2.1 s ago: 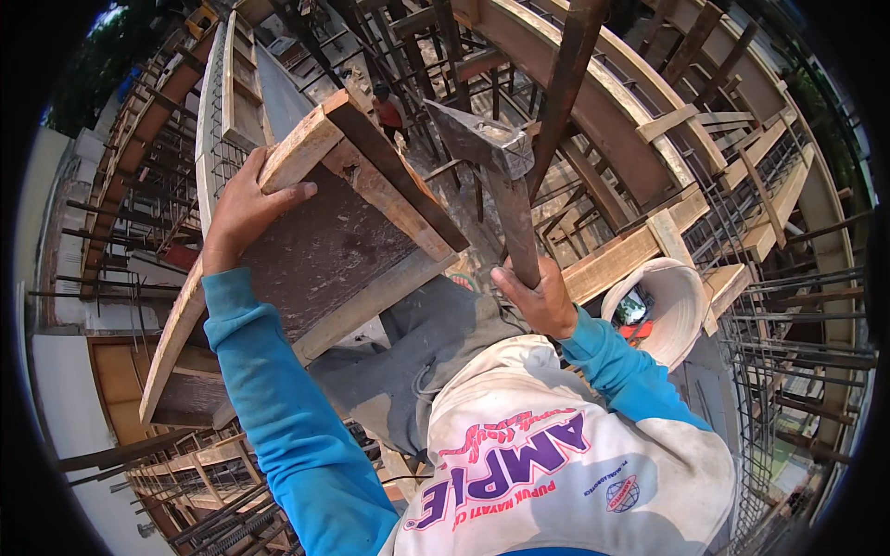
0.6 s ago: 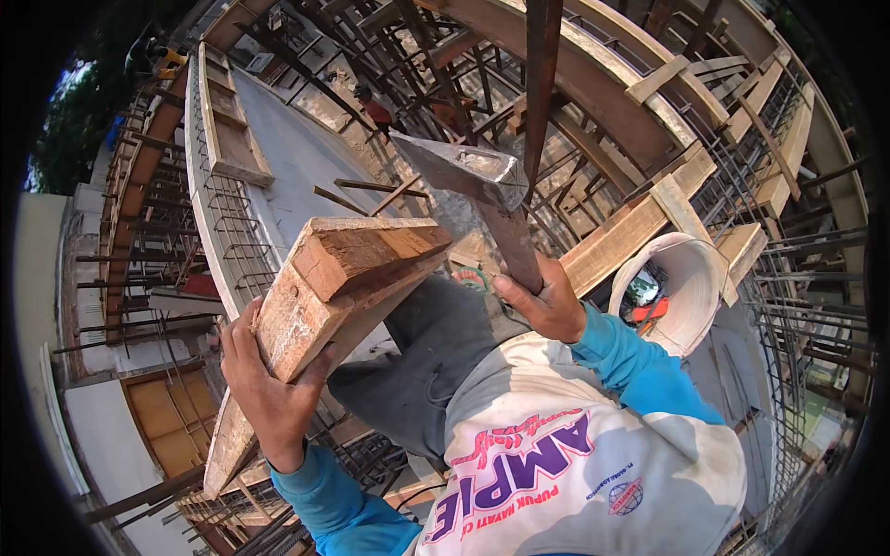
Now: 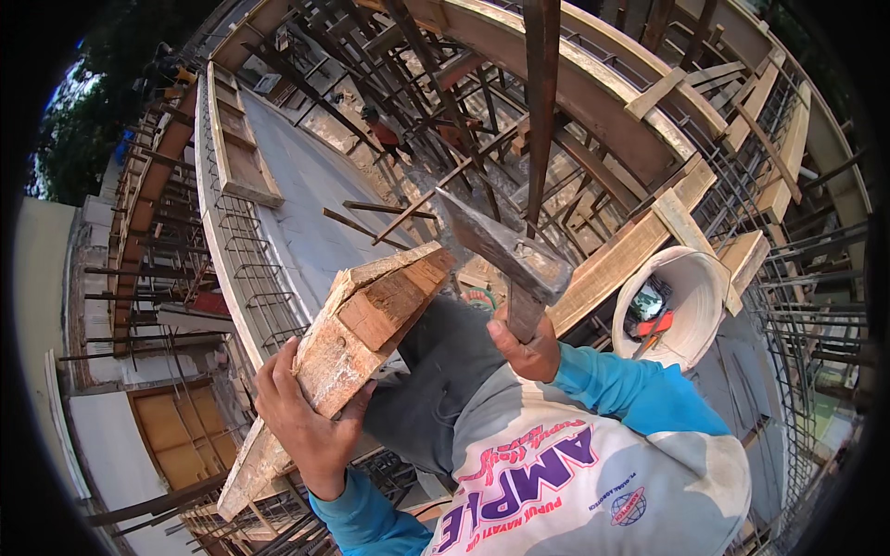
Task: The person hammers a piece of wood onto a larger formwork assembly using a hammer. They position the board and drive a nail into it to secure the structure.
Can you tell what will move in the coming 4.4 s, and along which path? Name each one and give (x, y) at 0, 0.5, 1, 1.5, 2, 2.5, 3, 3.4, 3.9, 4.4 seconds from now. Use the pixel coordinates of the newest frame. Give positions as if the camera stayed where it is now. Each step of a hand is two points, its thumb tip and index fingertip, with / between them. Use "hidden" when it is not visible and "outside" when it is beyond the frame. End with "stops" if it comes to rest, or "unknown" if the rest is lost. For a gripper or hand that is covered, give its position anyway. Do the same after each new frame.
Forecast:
wood-framed plywood formwork panel: (341, 347) (336, 333) (327, 329) (328, 337) (328, 344) stops
hatchet with wooden handle: (517, 275) (523, 269) (476, 286) (460, 288) (462, 294) (462, 287) (465, 286) (617, 262) (576, 286) (529, 285)
left hand: (372, 386)/(292, 343) (350, 370)/(280, 323) (338, 356)/(272, 311) (346, 371)/(279, 323) (352, 373)/(281, 329) (349, 374)/(280, 329) (352, 379)/(281, 331) stops
right hand: (493, 338)/(492, 317) (485, 329)/(485, 310) (480, 336)/(476, 314) (472, 329)/(468, 316) (484, 335)/(487, 327) (481, 330)/(479, 317) (486, 328)/(483, 315) (499, 317)/(506, 322) (486, 337)/(488, 332) (482, 337)/(473, 318)

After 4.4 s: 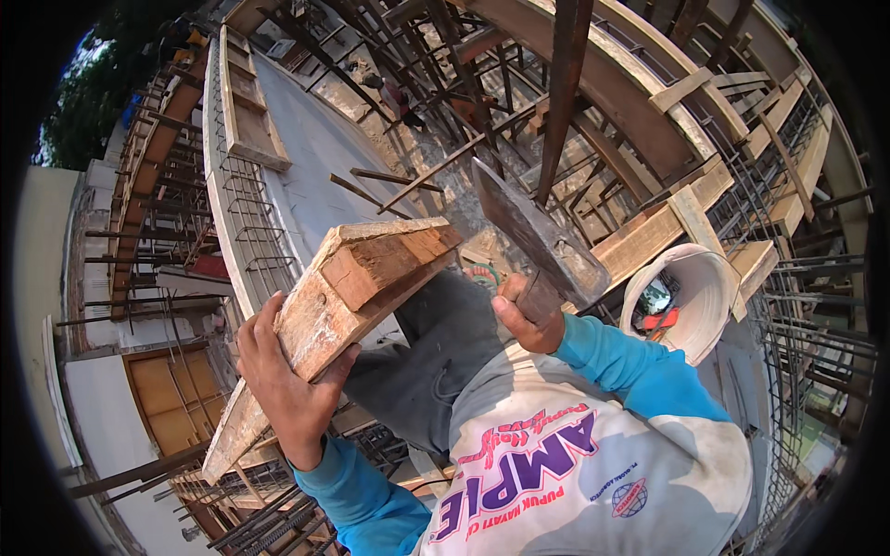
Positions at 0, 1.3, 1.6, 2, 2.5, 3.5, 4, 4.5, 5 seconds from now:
wood-framed plywood formwork panel: (328, 316) (335, 316) (327, 325) (329, 326) (331, 328) (363, 334) (325, 286) (309, 294) (306, 304)
hatchet with wooden handle: (542, 264) (497, 228) (469, 270) (478, 269) (470, 266) (536, 221) (501, 227) (523, 207) (475, 229)
right hand: (490, 314)/(482, 294) (490, 301)/(500, 302) (479, 312)/(482, 312) (480, 313)/(480, 306) (478, 308)/(492, 313) (527, 254)/(530, 244) (497, 288)/(490, 260) (510, 282)/(509, 281) (476, 286)/(479, 284)

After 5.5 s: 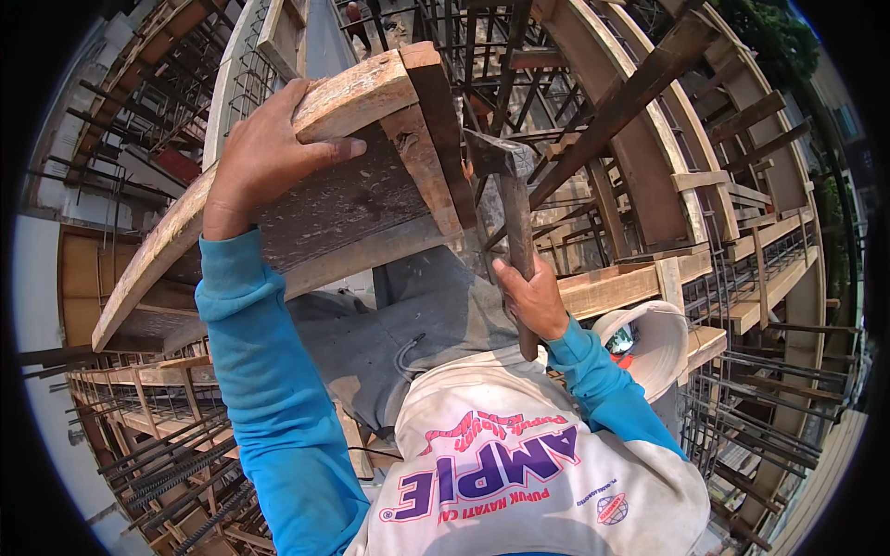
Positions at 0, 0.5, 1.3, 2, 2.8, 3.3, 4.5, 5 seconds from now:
wood-framed plywood formwork panel: (323, 211) (332, 214) (346, 204) (333, 210) (341, 208) (331, 206) (320, 196) (323, 204)
hatchet with wooden handle: (515, 211) (509, 222) (657, 285) (492, 221) (665, 292) (632, 298) (481, 211) (496, 253)
left hand: (361, 149)/(320, 92) (359, 150)/(315, 95) (356, 159)/(323, 98) (344, 164)/(308, 101) (347, 163)/(314, 101) (342, 148)/(312, 95) (344, 118)/(315, 71) (345, 122)/(312, 72)
right hand: (502, 261)/(501, 270) (492, 262)/(493, 273) (559, 261)/(552, 268) (479, 268)/(484, 278) (543, 262)/(545, 267) (509, 267)/(509, 266) (463, 256)/(466, 261) (476, 274)/(483, 280)

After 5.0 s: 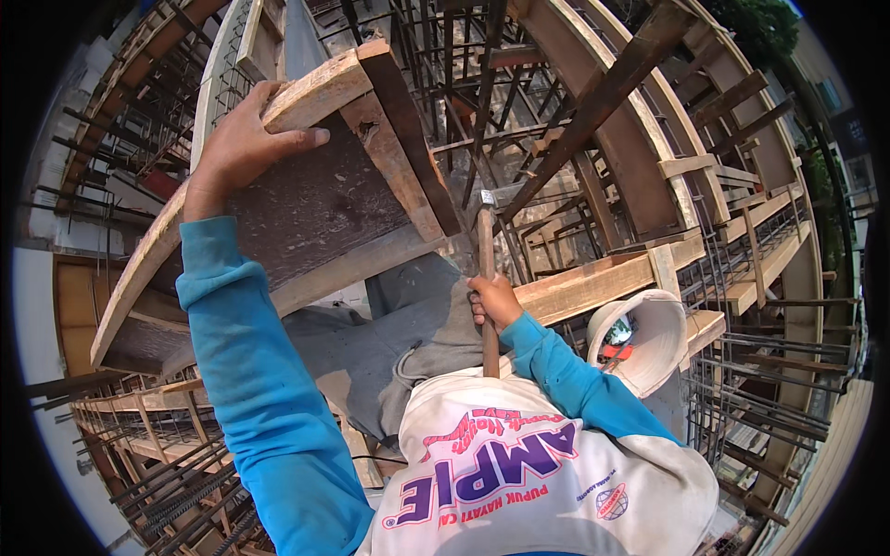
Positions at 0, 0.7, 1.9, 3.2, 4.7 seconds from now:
wood-framed plywood formwork panel: (309, 215) (315, 204) (330, 223) (342, 233) (300, 213)
hatchet with wooden handle: (487, 250) (474, 233) (509, 215) (553, 236) (514, 204)
left hand: (324, 131)/(288, 83) (315, 119)/(291, 79) (317, 216)/(266, 143) (307, 286)/(277, 193) (291, 165)/(286, 104)
right hand: (468, 274)/(476, 279) (460, 265)/(463, 261) (486, 264)/(483, 269) (511, 284)/(521, 253) (497, 254)/(498, 241)

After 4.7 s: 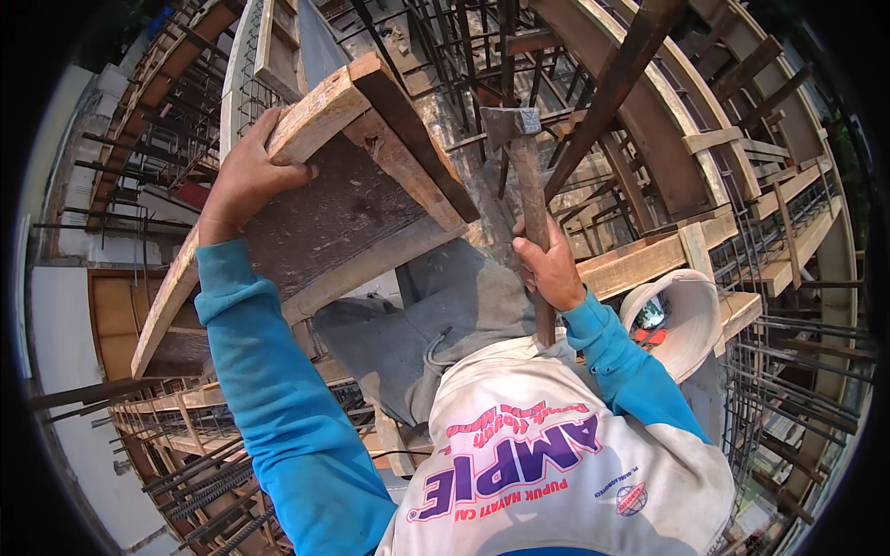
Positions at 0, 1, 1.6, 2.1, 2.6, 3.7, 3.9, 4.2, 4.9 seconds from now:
wood-framed plywood formwork panel: (323, 215) (341, 237) (270, 247) (273, 231) (290, 223) (350, 218) (352, 222) (329, 218) (270, 264)
hatchet with wooden handle: (531, 192) (526, 221) (513, 273) (516, 275) (507, 252) (495, 248) (495, 248) (498, 250) hidden
left hand: (309, 172)/(300, 117) (344, 278)/(303, 199) (338, 234)/(308, 156) (342, 228)/(312, 151) (327, 230)/(304, 154) (310, 232)/(287, 162) (311, 228)/(286, 163) (306, 203)/(285, 143) (349, 174)/(326, 134)
right hand: (517, 243)/(518, 230) (506, 230)/(504, 241) (500, 246)/(507, 257) (503, 245)/(511, 255) (496, 246)/(502, 255) (480, 244)/(482, 255) (479, 244)/(482, 255) (482, 248)/(487, 257) (451, 210)/(449, 217)

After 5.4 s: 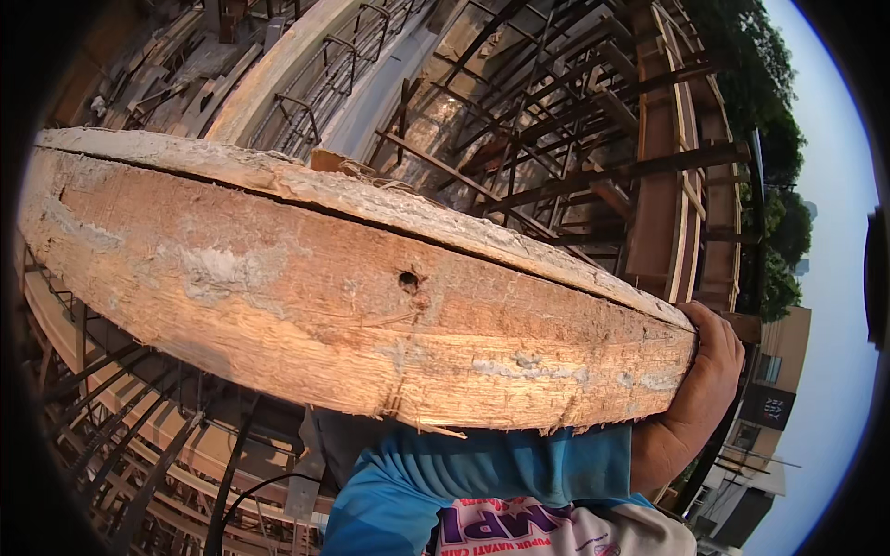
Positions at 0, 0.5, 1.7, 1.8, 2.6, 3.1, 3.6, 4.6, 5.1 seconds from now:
wood-framed plywood formwork panel: (362, 299) (408, 315) (638, 387) (635, 384) (606, 342) (575, 281) (613, 337) (603, 317) (605, 309)
hatchet with wooden handle: hidden hidden (515, 363) (515, 362) (584, 367) (594, 379) (559, 372) (571, 354) (573, 357)
left hand: (721, 369)/(712, 318) (695, 343)/(700, 305) (621, 402)/(687, 335) (618, 398)/(687, 328) (639, 315)/(679, 236) (644, 231)/(650, 174) (645, 306)/(682, 241) (641, 272)/(681, 212) (642, 268)/(685, 212)
right hand: (688, 332)/(686, 315) (633, 339)/(621, 340) (510, 355)/(505, 360) (510, 356)/(504, 361) (568, 392)/(571, 376) (571, 411)/(569, 397) (537, 403)/(539, 393) (553, 388)/(552, 373) (552, 386)/(547, 373)

